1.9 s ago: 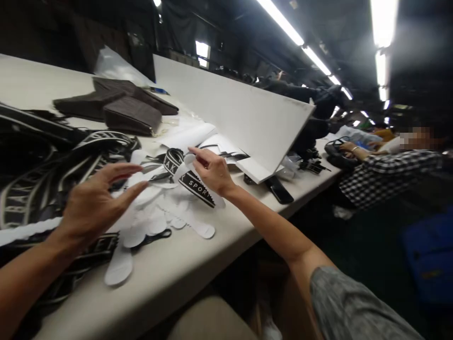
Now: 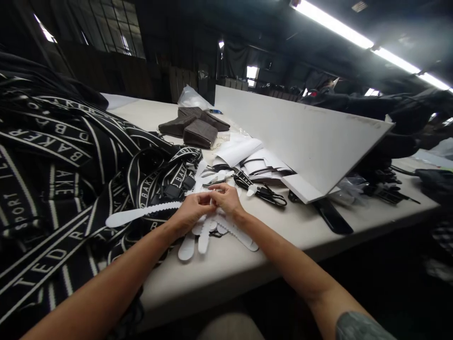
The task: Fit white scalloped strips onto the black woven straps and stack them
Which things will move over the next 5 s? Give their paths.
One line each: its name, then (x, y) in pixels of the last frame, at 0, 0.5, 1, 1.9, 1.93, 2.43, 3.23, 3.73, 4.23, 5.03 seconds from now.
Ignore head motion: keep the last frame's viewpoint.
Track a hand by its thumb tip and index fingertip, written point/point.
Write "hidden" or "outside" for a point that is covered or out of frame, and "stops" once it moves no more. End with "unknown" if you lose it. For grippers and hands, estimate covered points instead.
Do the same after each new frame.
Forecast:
black woven lettered strap: hidden hidden hidden hidden hidden hidden (173, 160) (249, 65) outside outside
white scalloped strip: (207, 219) (199, 205) (201, 211) (216, 183) (217, 185) (208, 178) hidden hidden outside (258, 160)
left hand: (220, 209)/(220, 201) (211, 196)/(211, 186) (211, 191)/(217, 195) (208, 189)/(205, 195) (206, 188)/(203, 193) (207, 188)/(196, 193) (199, 189)/(201, 191) (205, 191)/(208, 182) (253, 129)/(233, 109) unknown
right hand: (209, 193)/(207, 188) (206, 192)/(205, 183) (210, 194)/(208, 190) (227, 183)/(232, 173) (231, 181)/(235, 172) (237, 177)/(240, 179) (184, 152)/(177, 151) outside unknown

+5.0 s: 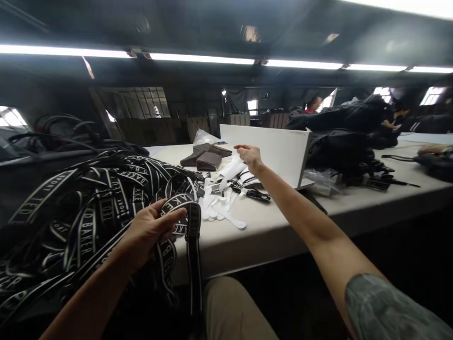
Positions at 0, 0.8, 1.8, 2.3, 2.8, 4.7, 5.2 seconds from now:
black woven lettered strap: (190, 227) (180, 224) (192, 279) (176, 274) (211, 279) (239, 274) (227, 261)
left hand: (187, 206)/(174, 212) (175, 188)/(178, 183) (202, 247)/(196, 237) (166, 242)/(172, 233) unknown
right hand: (238, 152)/(232, 149) (198, 254)/(180, 257) (202, 289)/(182, 310) (189, 318)/(195, 337) (228, 247)/(226, 241) (240, 241)/(237, 219) (236, 259)/(228, 233)

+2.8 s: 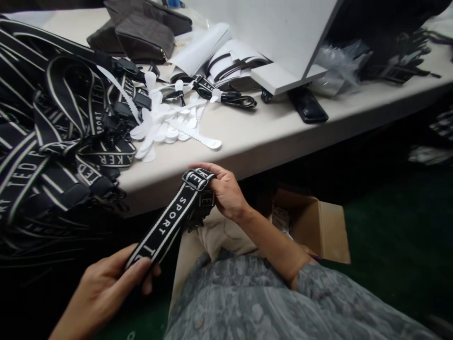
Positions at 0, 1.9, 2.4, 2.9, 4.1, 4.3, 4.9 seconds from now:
black woven lettered strap: (172, 219) (221, 214) (209, 208) (183, 210) (183, 212) (179, 207) (162, 198)
white scalloped strip: (200, 138) (200, 138) (200, 138) (193, 134) (209, 172) (208, 172) (204, 171)
right hand: (192, 179)/(190, 170) (207, 170)/(202, 138) (204, 195)/(189, 159) (190, 141)/(196, 135) (198, 172)/(201, 179) unknown

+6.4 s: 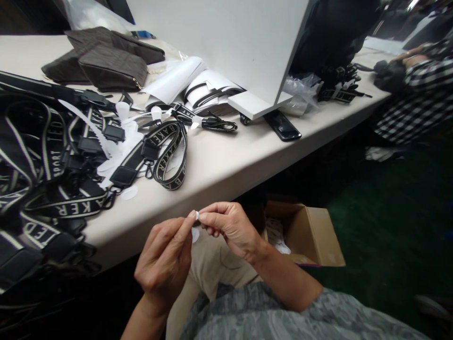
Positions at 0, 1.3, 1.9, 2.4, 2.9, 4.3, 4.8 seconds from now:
black woven lettered strap: (157, 153) (157, 153) (171, 157) (149, 169) (176, 233) hidden hidden
white scalloped strip: (196, 223) (240, 146) stops
white scalloped strip: hidden (166, 209) (204, 161) (172, 141) (185, 225) hidden hidden
left hand: (193, 229)/(199, 215) (117, 184)/(121, 184) (162, 136)/(160, 136) (130, 121)/(110, 112) (155, 202)/(149, 201) unknown
right hand: (196, 217)/(197, 219) (144, 208)/(145, 182) (188, 146)/(192, 153) (142, 160)/(147, 152) (165, 242)/(171, 233) unknown

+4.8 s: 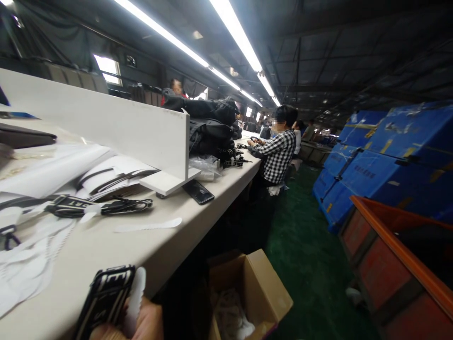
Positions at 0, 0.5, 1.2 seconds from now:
white scalloped strip: hidden (118, 339) outside

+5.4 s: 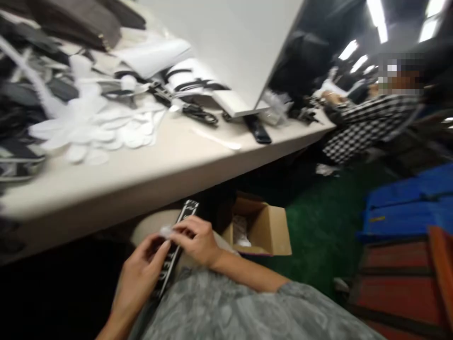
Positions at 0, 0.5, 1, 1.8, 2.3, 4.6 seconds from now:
black woven lettered strap: (176, 247) (168, 249) (163, 254) (165, 252) (171, 247) hidden
white scalloped strip: (167, 231) (162, 235) (155, 238) (156, 240) (164, 241) hidden
left hand: (173, 240)/(168, 235) (158, 234)/(158, 234) (152, 239)/(152, 240) (148, 241)/(151, 235) (157, 244)/(160, 246) unknown
right hand: (164, 243)/(167, 239) (164, 236)/(167, 238) (154, 237)/(161, 242) (159, 236)/(158, 241) (160, 243)/(165, 251) unknown

